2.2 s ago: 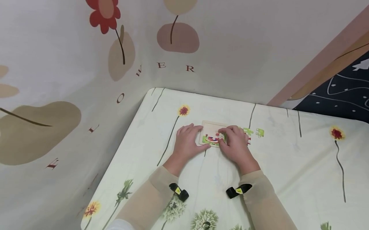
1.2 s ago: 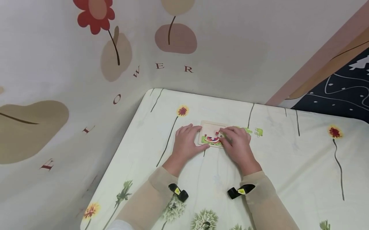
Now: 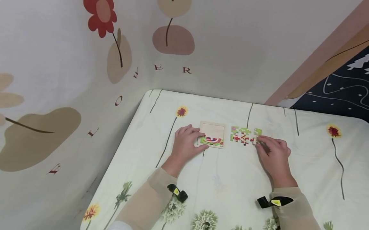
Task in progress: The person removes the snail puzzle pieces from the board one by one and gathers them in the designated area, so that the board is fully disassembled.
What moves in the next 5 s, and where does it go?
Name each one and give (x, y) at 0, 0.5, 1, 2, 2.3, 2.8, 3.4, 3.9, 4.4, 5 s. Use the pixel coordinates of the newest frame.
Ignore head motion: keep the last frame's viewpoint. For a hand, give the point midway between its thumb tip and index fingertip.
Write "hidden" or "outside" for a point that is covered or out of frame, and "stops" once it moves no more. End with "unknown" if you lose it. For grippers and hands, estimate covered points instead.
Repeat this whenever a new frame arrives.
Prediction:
left hand: (201, 141) (201, 141) (200, 139) (193, 133) stops
right hand: (253, 142) (254, 145) (253, 143) (219, 142) (206, 140) (200, 139) stops

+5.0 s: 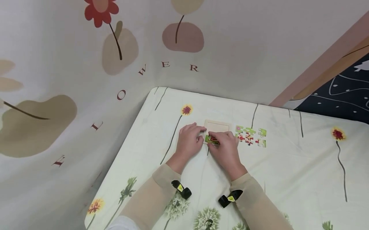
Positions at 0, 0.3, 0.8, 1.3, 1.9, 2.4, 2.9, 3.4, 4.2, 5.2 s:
green corner puzzle piece: (209, 139) (213, 137) (229, 141) (238, 147) (238, 146) hidden hidden hidden hidden hidden
red and white snail body puzzle piece: (215, 141) (215, 141) (215, 141) (215, 141) (215, 141) (215, 141) (217, 139) (215, 140) (211, 141) (227, 141)
right hand: (204, 138) (208, 138) (226, 141) (235, 148) (234, 147) (223, 142) (213, 139) (212, 139) (209, 142) (222, 142)

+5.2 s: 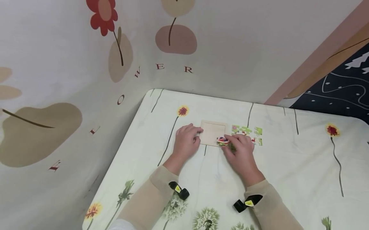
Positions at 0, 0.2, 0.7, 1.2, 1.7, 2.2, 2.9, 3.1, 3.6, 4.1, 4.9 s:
red and white snail body puzzle piece: (223, 141) (229, 141) (242, 145) (246, 147) (245, 146) (246, 146) hidden hidden hidden (247, 147) (247, 147)
right hand: (218, 142) (225, 142) (239, 146) (243, 148) (243, 147) (244, 147) (229, 146) (223, 145) (215, 139) stops

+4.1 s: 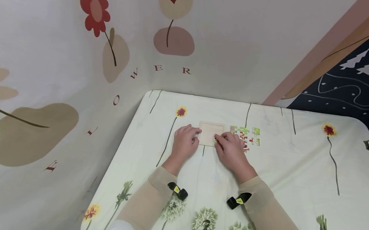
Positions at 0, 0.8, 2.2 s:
corner puzzle piece with red mushroom: (219, 141) (219, 139) (253, 150)
right hand: (210, 140) (212, 139) (247, 151)

